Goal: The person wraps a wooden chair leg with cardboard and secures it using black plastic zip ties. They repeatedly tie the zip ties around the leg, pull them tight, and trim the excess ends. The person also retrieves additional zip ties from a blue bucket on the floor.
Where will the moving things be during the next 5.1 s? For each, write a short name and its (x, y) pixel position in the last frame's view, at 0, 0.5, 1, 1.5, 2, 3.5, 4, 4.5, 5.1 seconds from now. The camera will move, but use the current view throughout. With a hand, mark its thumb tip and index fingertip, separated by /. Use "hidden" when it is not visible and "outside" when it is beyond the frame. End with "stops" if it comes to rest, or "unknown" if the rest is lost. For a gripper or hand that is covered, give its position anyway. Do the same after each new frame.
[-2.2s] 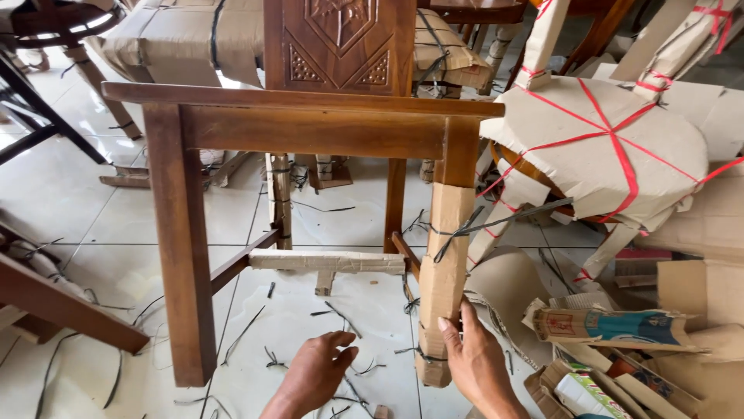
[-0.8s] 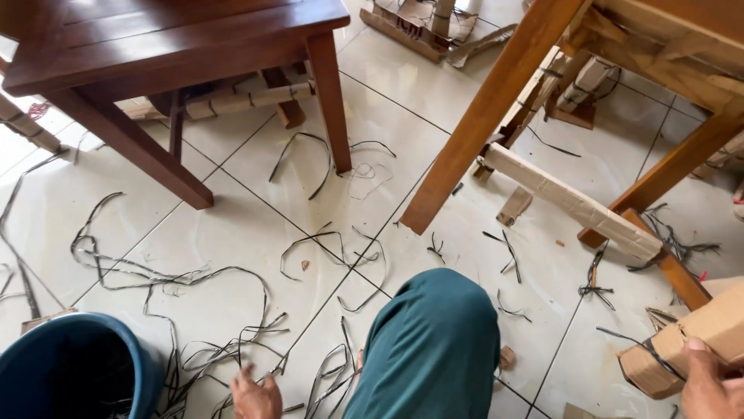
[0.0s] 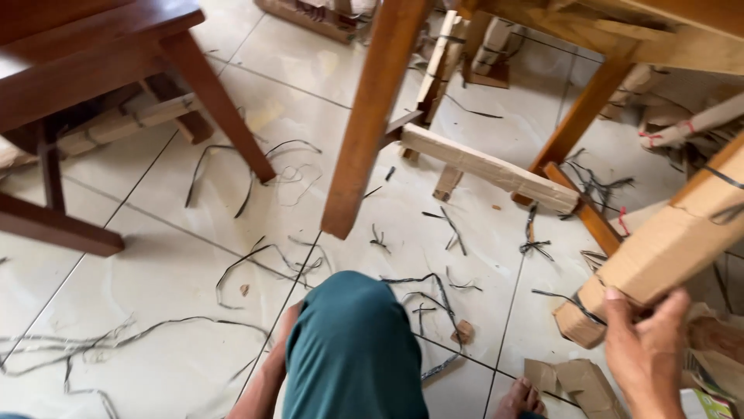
black plastic tie: hidden (422, 272) (499, 266) (551, 292) (607, 291) (690, 267) (650, 283) (646, 265) (649, 269)
left hand: (319, 329)/(320, 327) (430, 269)/(430, 269) (483, 272)/(475, 284) (535, 297)/(530, 307) (574, 275)/(548, 284) (618, 229)/(619, 234) (675, 283)/(673, 307) (683, 287)/(682, 298) (674, 285)/(662, 296)
right hand: (613, 294)/(653, 295) (612, 298)/(650, 291) (618, 301)/(662, 278) (555, 302)/(583, 255) (661, 313)/(643, 330) (680, 270)/(646, 253) (682, 303)/(662, 328) (679, 313)/(661, 338) (656, 308)/(649, 327)

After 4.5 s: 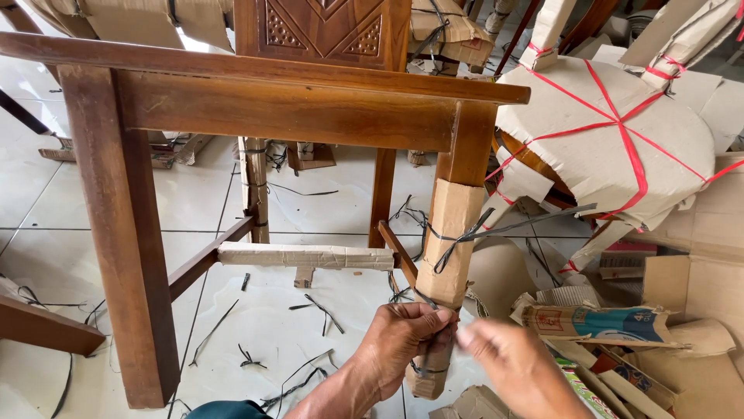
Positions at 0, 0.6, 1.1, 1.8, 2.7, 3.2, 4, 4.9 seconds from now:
left hand: (449, 314)/(453, 322) (447, 313)/(441, 327) (442, 319)/(437, 333) (422, 307)/(405, 299) (408, 304)/(411, 308) (406, 302)/(408, 311) (401, 305)/(405, 308) (410, 305)/(412, 306)
right hand: (461, 333)/(464, 357) (447, 335)/(450, 353) (450, 352)/(454, 351) (460, 328)/(443, 303) (480, 302)/(485, 312) (461, 334)/(439, 326) (446, 338)/(426, 317) (434, 337)/(421, 301)

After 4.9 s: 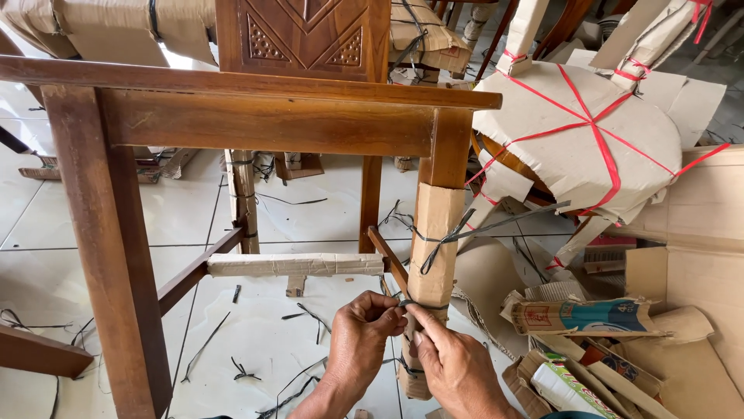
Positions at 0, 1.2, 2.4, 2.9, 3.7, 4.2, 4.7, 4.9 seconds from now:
black plastic tie: (409, 303) (400, 303) hidden hidden (423, 317) stops
blue plastic bucket: hidden hidden hidden hidden outside (348, 395) stops
left hand: (399, 309)/(400, 309) (389, 336)/(404, 326) outside outside outside outside outside outside/(187, 407)
right hand: (423, 339)/(410, 304) (423, 312)/(425, 317) unknown

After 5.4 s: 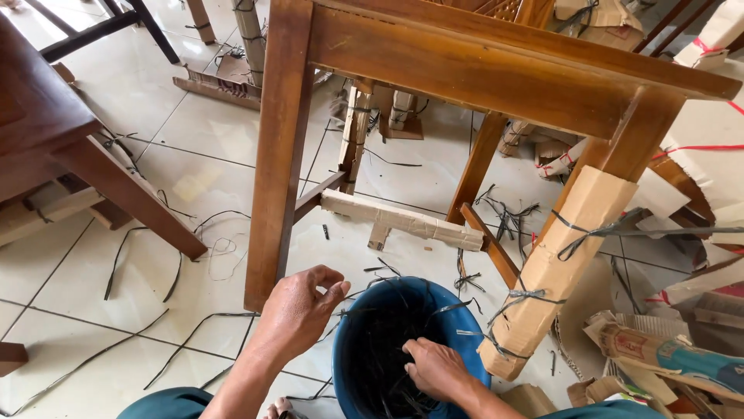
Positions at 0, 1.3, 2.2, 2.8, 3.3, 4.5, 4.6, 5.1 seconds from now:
black plastic tie: hidden hidden (415, 336) (489, 308) (531, 279) (542, 263) (539, 266) (529, 279)
left hand: (349, 282)/(345, 287) (340, 295)/(326, 282) (409, 339)/(413, 336) (484, 308)/(465, 327) (460, 272)/(455, 289) (371, 309)/(374, 285) (373, 301)/(374, 296) (375, 271)/(372, 269)
right hand: (406, 367)/(404, 349) (400, 360)/(410, 356) (424, 333)/(419, 340) (510, 304)/(501, 328) (621, 287)/(598, 300) (584, 282)/(561, 293) (578, 284)/(555, 294) (571, 284)/(555, 304)

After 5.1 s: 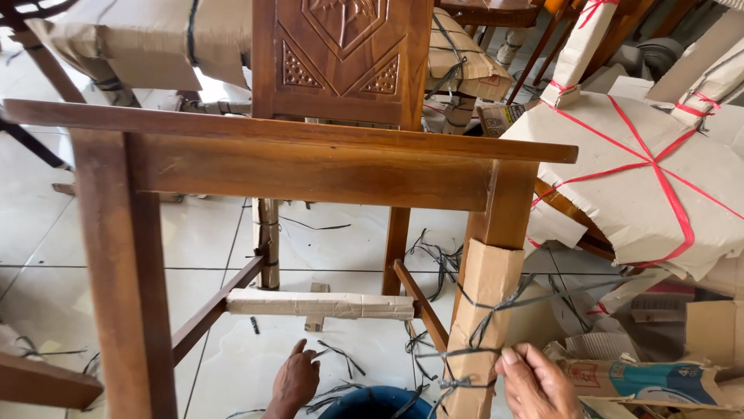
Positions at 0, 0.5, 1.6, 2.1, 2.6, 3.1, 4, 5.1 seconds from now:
black plastic tie: (465, 351) (471, 369) (535, 332) (518, 299) (536, 305) (516, 301) (503, 293) (523, 280)
small cardboard strip: (316, 314) (311, 326) (572, 265) (518, 231) (543, 229) (517, 237) (497, 232) (510, 245)
left hand: (316, 362)/(314, 357) (326, 347)/(321, 344) (494, 326)/(523, 329) (444, 261)/(463, 250) (467, 255)/(484, 246) (511, 251)/(462, 220) (493, 230)/(450, 215) (466, 228)/(474, 227)
right hand: (506, 351)/(497, 376) (505, 361)/(509, 384) (611, 333)/(556, 325) (551, 260)/(541, 271) (556, 248)/(562, 291) (532, 250)/(513, 243) (524, 242)/(500, 227) (548, 258)/(550, 268)

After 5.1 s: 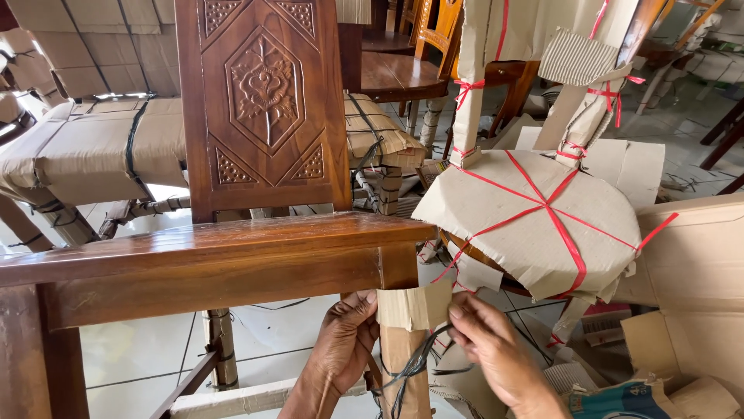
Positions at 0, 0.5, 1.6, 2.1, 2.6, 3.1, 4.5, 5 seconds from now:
black plastic tie: (432, 338) (509, 279) hidden (426, 348) (413, 325) (414, 327) (429, 330) hidden
small cardboard strip: (414, 307) (415, 315) (408, 318) (422, 303) (417, 301) (399, 301) stops
left hand: (377, 298)/(386, 294) (377, 289)/(379, 303) (372, 291)/(360, 297) (412, 307)/(380, 305) (416, 315)/(378, 308) (420, 314)/(379, 301) (419, 318)/(417, 307) (409, 316)/(418, 328)
right hand: (449, 313)/(453, 322) (521, 289)/(509, 308) (419, 318)/(416, 318) (425, 316)/(423, 315) (461, 292)/(461, 296) (435, 321)/(423, 299) (439, 308)/(442, 325) (404, 336)/(399, 313)

